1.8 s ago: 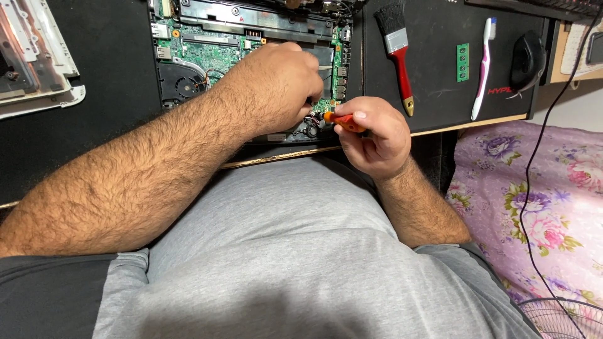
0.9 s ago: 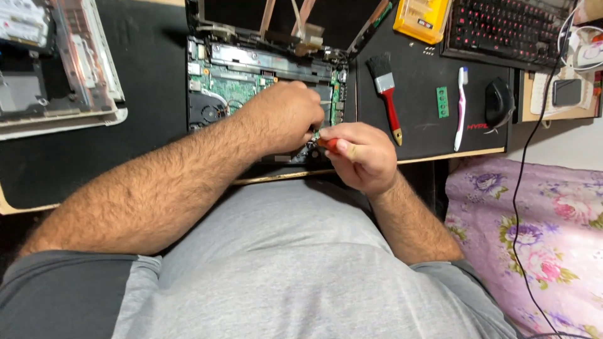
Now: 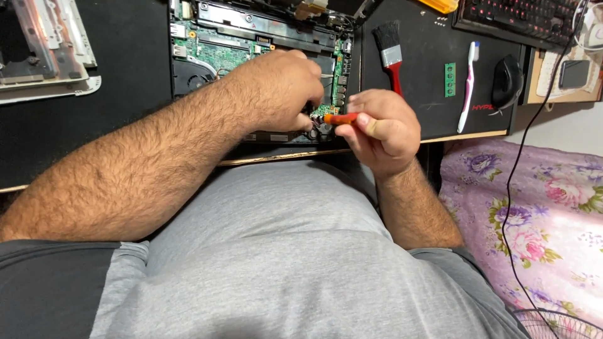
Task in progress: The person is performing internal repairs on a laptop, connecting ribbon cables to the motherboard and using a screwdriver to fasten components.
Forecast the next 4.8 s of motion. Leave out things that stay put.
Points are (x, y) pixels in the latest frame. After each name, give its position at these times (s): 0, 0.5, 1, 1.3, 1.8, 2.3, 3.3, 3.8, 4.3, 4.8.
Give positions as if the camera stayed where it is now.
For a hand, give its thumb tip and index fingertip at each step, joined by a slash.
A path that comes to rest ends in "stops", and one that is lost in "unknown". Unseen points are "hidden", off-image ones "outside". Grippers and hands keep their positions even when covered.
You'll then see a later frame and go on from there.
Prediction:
orange and red screwdriver: (340, 119) (341, 125) (339, 124) (333, 122) (332, 120) (336, 112) (336, 120) (329, 114) (336, 119) (334, 116)
left hand: (311, 130)/(312, 107) (313, 115)/(305, 113) (304, 128)/(304, 116) (312, 115)/(305, 111) (309, 122)/(307, 109) (305, 122)/(309, 109) (305, 121)/(313, 102) (309, 122)/(308, 104) (319, 126)/(317, 114) (325, 124)/(317, 117)
right hand: (339, 130)/(364, 126) (336, 139)/(358, 132) (344, 136)/(353, 129) (355, 132)/(348, 128) (338, 127)/(344, 122) (335, 132)/(352, 111) (331, 122)/(356, 125) (332, 116)/(338, 114) (332, 121)/(338, 96) (330, 122)/(343, 113)

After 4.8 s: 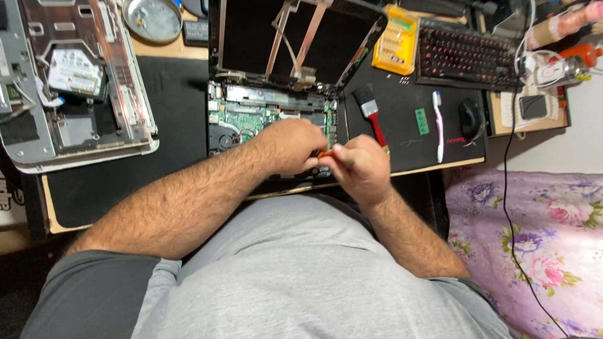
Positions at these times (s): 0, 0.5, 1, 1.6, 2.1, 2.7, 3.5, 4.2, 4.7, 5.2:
orange and red screwdriver: (327, 153) (328, 149) (331, 151) (330, 154) (318, 155) (320, 152) (332, 156) (392, 153) (396, 134) (412, 84)
left hand: (322, 162)/(316, 157) (321, 167)/(318, 153) (320, 155)/(328, 161) (309, 137)/(319, 136) (310, 152)/(315, 145) (300, 154)/(312, 146) (307, 157)/(300, 150) (312, 158)/(307, 149) (310, 157)/(308, 148) (314, 163)/(309, 149)
right hand: (325, 158)/(333, 151) (323, 154)/(333, 148) (329, 157)/(331, 146) (325, 154)/(341, 153) (314, 157)/(328, 158) (313, 155)/(331, 158) (324, 160)/(345, 156) (403, 152)/(416, 147) (394, 137)/(408, 138) (413, 86)/(417, 80)

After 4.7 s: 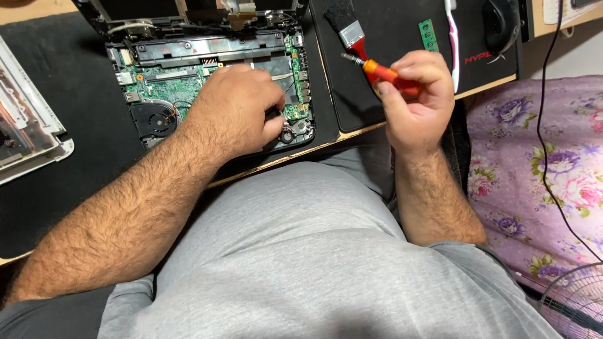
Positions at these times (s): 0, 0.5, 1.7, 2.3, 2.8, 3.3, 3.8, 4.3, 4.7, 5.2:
orange and red screwdriver: (385, 74) outside (410, 0) (335, 73) (327, 79) (321, 88) (319, 102) (315, 103) (315, 102) (320, 96)
left hand: (280, 121)/(276, 109) (286, 128)/(278, 109) (285, 117)/(282, 104) (286, 94)/(291, 60) (282, 83)/(289, 78) (283, 92)/(292, 83) (287, 105)/(284, 105) (284, 108)/(280, 105) (283, 106)/(283, 104) (276, 94)/(278, 97)
right hand: (384, 78)/(403, 77) outside outside (343, 73)/(352, 68) (335, 81)/(343, 76) (328, 91)/(336, 86) (327, 108)/(325, 109) (324, 107)/(323, 110) (323, 105)/(323, 108) (325, 99)/(328, 102)

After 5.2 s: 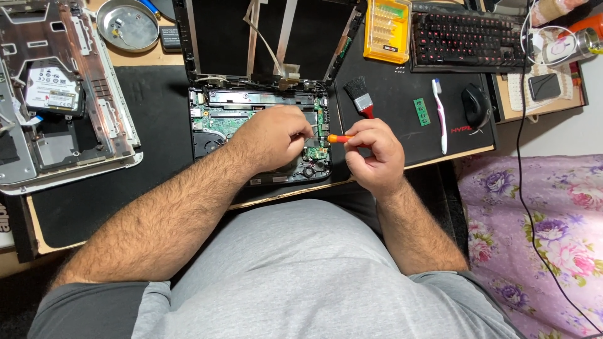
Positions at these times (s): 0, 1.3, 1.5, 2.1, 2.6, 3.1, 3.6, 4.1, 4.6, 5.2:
orange and red screwdriver: (342, 138) (336, 142) (335, 144) (325, 149) (335, 143) (345, 141) (344, 142) (343, 145) (348, 143) (344, 87)
left hand: (306, 136)/(306, 138) (305, 144)/(311, 141) (304, 145)/(310, 144) (299, 153)/(306, 150) (310, 129)/(314, 131) (311, 143)/(307, 140) (314, 145)/(307, 144) (311, 145)/(305, 144) (317, 147)/(312, 143) (302, 171)/(302, 149)
right hand: (345, 141)/(348, 143) (341, 143)/(341, 144) (340, 145)/(340, 146) (330, 149)/(329, 150) (339, 143)/(341, 144) (348, 141)/(354, 144) (349, 142)/(353, 145) (344, 150)/(351, 143) (349, 151)/(359, 131) (343, 89)/(356, 72)

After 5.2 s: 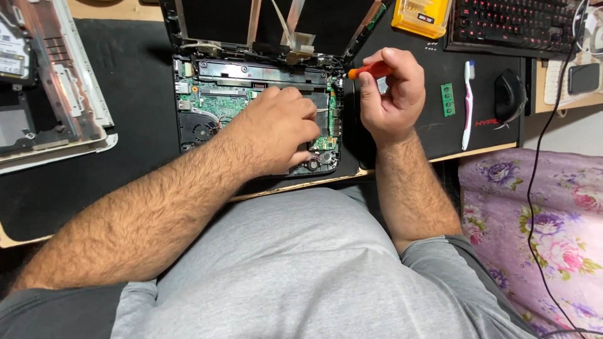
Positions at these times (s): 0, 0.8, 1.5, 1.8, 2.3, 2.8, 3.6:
orange and red screwdriver: (368, 71) (360, 70) (353, 71) (355, 71) (350, 64) (348, 69) (354, 69)
right hand: (366, 73)/(386, 54) (359, 72)/(375, 53) (354, 77)/(362, 59) (347, 69)/(367, 70) (341, 69)/(360, 63) (352, 73)/(351, 64) (357, 68)/(365, 62)

